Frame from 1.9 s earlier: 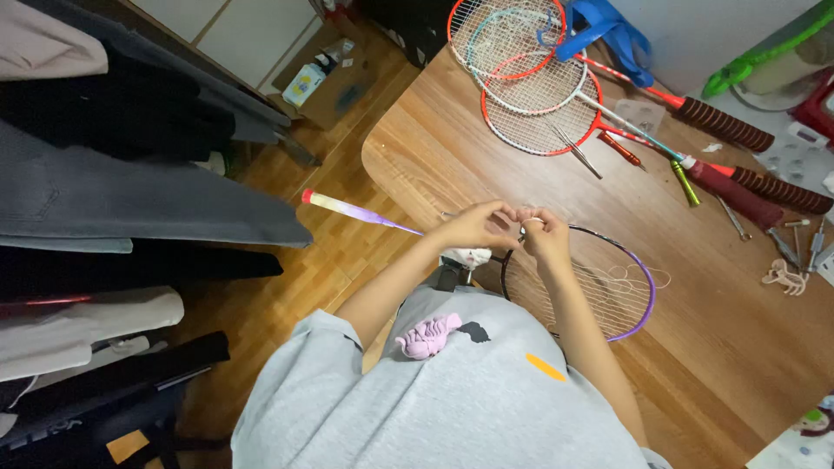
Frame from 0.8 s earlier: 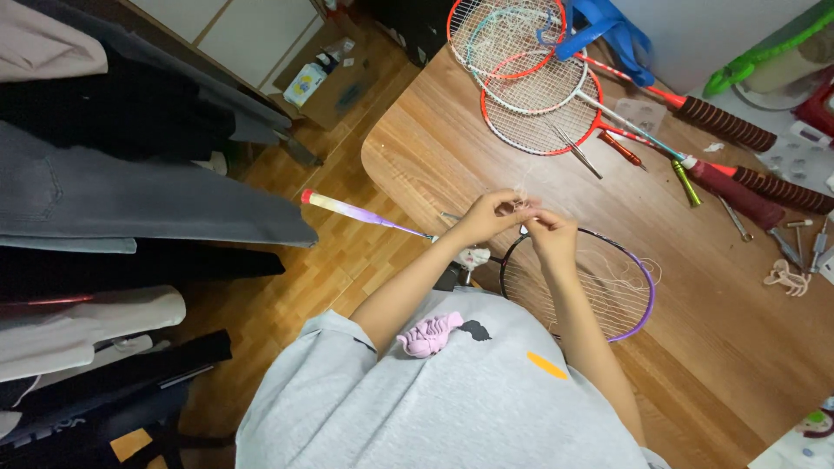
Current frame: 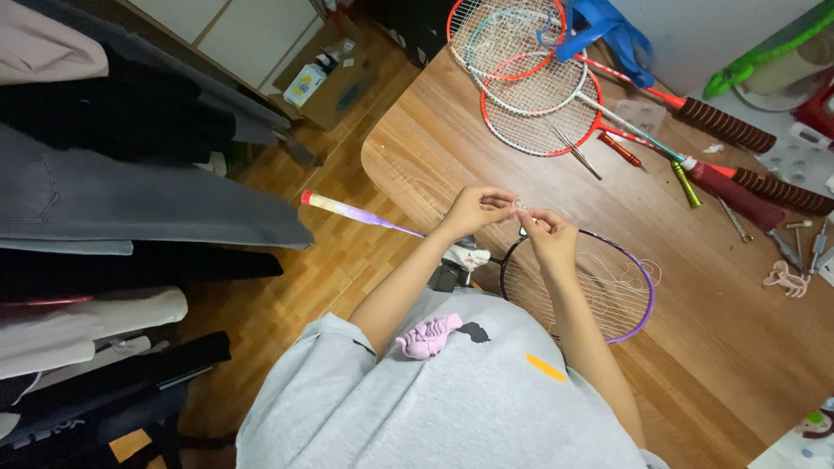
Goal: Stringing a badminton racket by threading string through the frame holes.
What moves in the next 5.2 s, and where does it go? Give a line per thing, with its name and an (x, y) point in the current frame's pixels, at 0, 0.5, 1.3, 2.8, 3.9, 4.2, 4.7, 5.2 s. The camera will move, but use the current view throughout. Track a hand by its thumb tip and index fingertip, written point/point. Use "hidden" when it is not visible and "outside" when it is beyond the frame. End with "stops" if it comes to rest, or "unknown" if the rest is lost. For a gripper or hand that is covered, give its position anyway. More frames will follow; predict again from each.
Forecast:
thin white racket string: (519, 206) (516, 211) (519, 217) (512, 229) (509, 214) (514, 211) (509, 215) (511, 217)
left hand: (512, 210)/(516, 198) (513, 221)/(519, 207) (511, 229)/(520, 214) (509, 238)/(513, 221) (505, 226)/(504, 207) (507, 220)/(509, 202) (505, 213)/(504, 210) (506, 232)/(504, 212)
right hand: (522, 214)/(524, 216) (518, 218)/(518, 218) (520, 226)/(516, 228) (514, 237)/(519, 241) (513, 218)/(512, 218) (523, 209)/(516, 223) (515, 218)/(512, 224) (513, 220)/(513, 223)

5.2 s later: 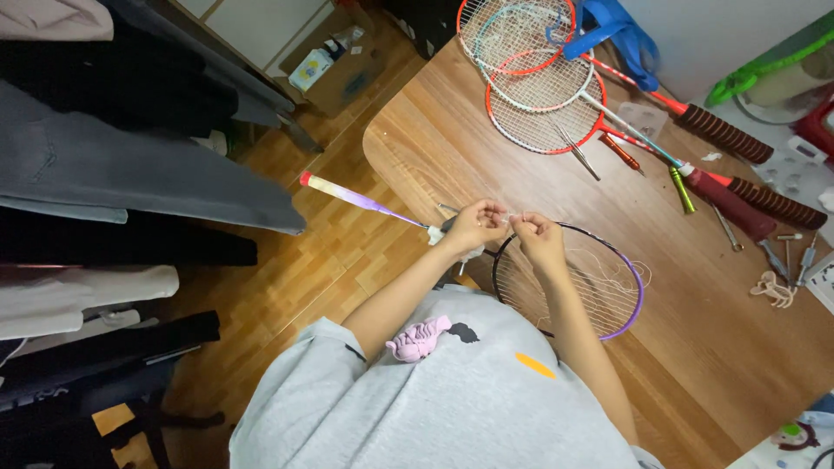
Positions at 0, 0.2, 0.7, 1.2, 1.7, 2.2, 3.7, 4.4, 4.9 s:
thin white racket string: (512, 216) (505, 214) (475, 208) (445, 195) (440, 178) (482, 176) (488, 188) (453, 168) (470, 176)
left hand: (506, 231)/(505, 210) (503, 229)/(505, 213) (471, 180)/(467, 170) (396, 124)/(427, 132) (406, 129)/(404, 111) (478, 153)/(481, 140) (478, 170)/(474, 164) (430, 154)/(441, 132) (452, 170)/(471, 141)
right hand: (514, 219)/(514, 222) (506, 223)/(505, 225) (489, 224)/(484, 238) (487, 224)/(485, 240) (511, 213)/(506, 215) (485, 205)/(487, 193) (528, 202)/(517, 210) (530, 204)/(512, 203) (476, 197)/(484, 177)

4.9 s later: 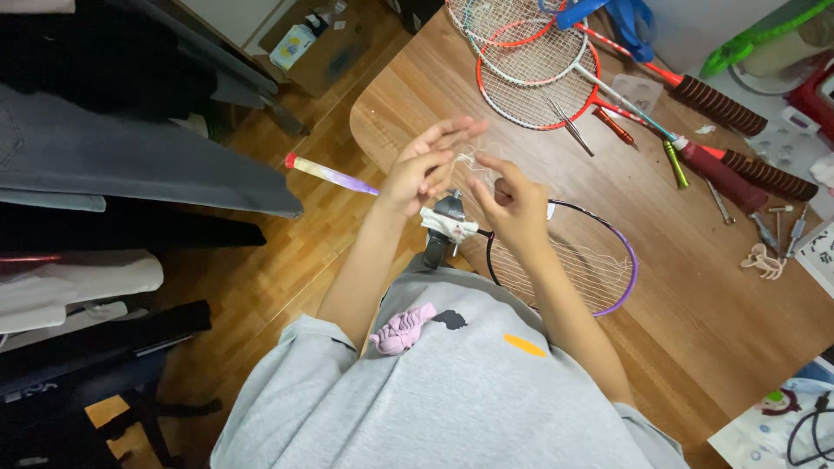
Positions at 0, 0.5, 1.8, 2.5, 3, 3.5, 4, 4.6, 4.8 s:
thin white racket string: (467, 159) (481, 172) (504, 168) (505, 179) (507, 183) stops
left hand: (448, 153)/(467, 122) (472, 170)/(495, 146) (493, 177)/(492, 159) (499, 192)/(498, 174) (502, 199)/(503, 175) (499, 200)/(501, 184) (502, 200)/(490, 190) (509, 197)/(507, 176) (505, 195)/(499, 187)
right hand: (473, 181)/(481, 160) (492, 175)/(488, 176) (517, 172)/(510, 180) (514, 185)/(516, 184) (513, 192)/(517, 190) (506, 198)/(510, 193) stops

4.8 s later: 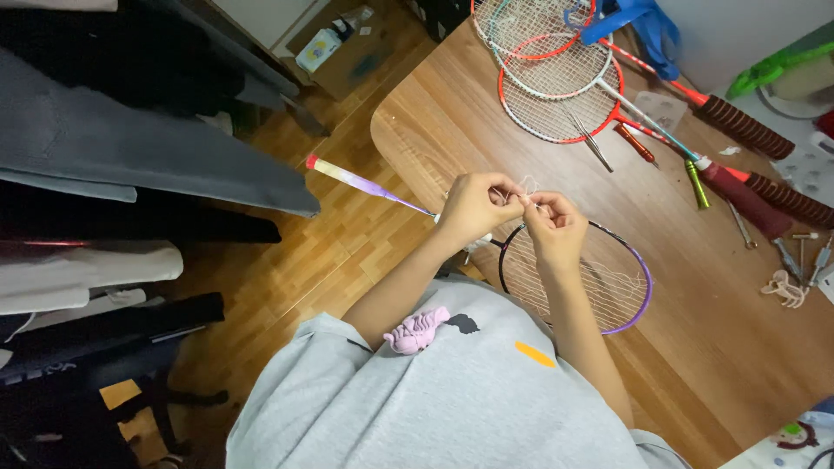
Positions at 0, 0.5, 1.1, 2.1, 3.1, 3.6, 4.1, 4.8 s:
left hand: (522, 201)/(515, 193) (517, 210)/(518, 200) (523, 211)/(518, 209) (528, 204)/(527, 217) (531, 204)/(535, 205) (525, 205)/(523, 209) (507, 189)/(509, 191) (492, 177)/(499, 179)
right hand: (524, 202)/(528, 201) (528, 208)/(531, 207) (529, 213)/(531, 212) (538, 211)/(537, 214) (539, 207)/(537, 203) (539, 206)/(534, 207) (534, 204)/(522, 201) (593, 192)/(551, 192)

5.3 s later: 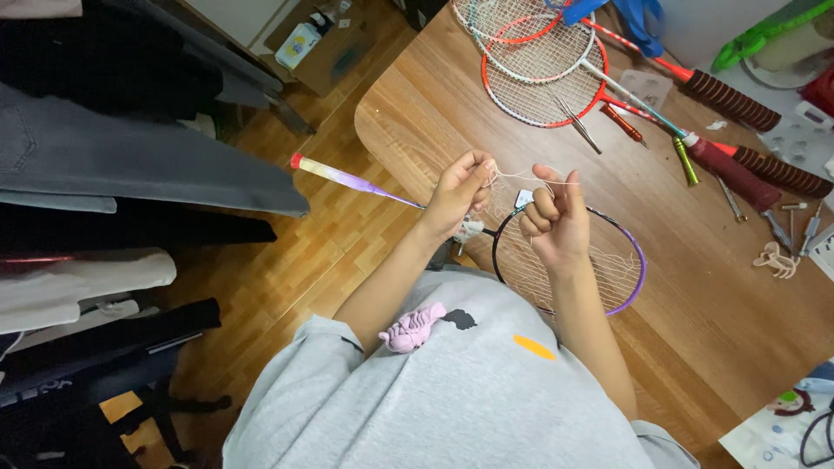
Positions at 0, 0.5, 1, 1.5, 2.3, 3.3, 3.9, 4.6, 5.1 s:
thin white racket string: (500, 175) (501, 175) (508, 175) (523, 185) (505, 179) (497, 167) (493, 183) (467, 158) (533, 167)
left hand: (487, 165)/(490, 169) (488, 163)/(491, 168) (500, 176)/(498, 178) (502, 187)/(514, 200) (477, 176)/(476, 199) (473, 166)/(485, 155) (493, 186)/(487, 190) (439, 125)/(438, 120) (524, 159)/(537, 159)
right hand: (578, 175)/(538, 173) (555, 179)/(541, 173) (517, 176)/(513, 178) (533, 173)/(533, 178) (549, 169)/(553, 171) (537, 178)/(533, 179) (538, 175)/(524, 173) (531, 175)/(528, 182) (535, 180)/(531, 183)

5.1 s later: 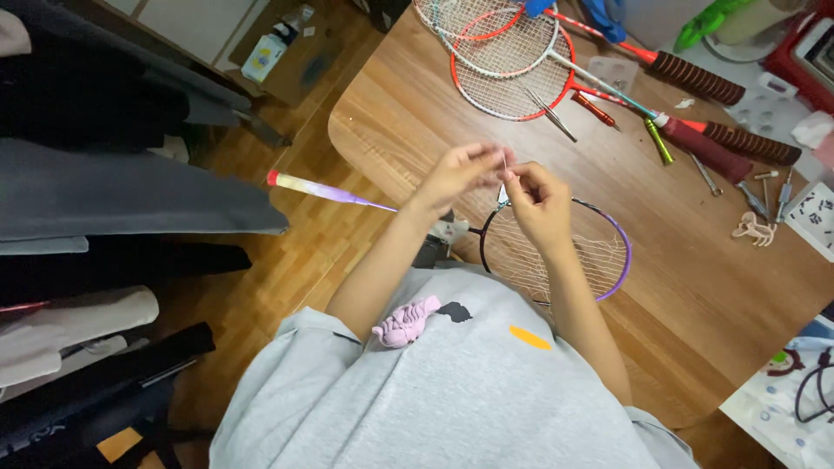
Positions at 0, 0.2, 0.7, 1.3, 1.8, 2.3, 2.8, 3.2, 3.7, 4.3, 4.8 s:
thin white racket string: (504, 163) (501, 159) (493, 153) (450, 120) (462, 133) (486, 145) (490, 157) (493, 158) stops
left hand: (495, 156)/(508, 154) (489, 156)/(505, 126) (480, 129)/(490, 91) (393, 90)/(382, 65) (423, 98)/(418, 67) (452, 108)/(450, 74) (455, 114)/(457, 87) (484, 171)/(485, 142) (490, 170)/(489, 159) (492, 177)/(493, 173) (490, 172)/(494, 170)
right hand: (507, 174)/(504, 178) (506, 177)/(504, 179) (500, 182)/(495, 185) (546, 178)/(539, 182) (509, 190)/(503, 188) (482, 162)/(492, 155) (498, 160)/(493, 164) (502, 159)/(495, 169) (509, 163)/(508, 175) (514, 166)/(516, 160) (504, 167)/(503, 158)

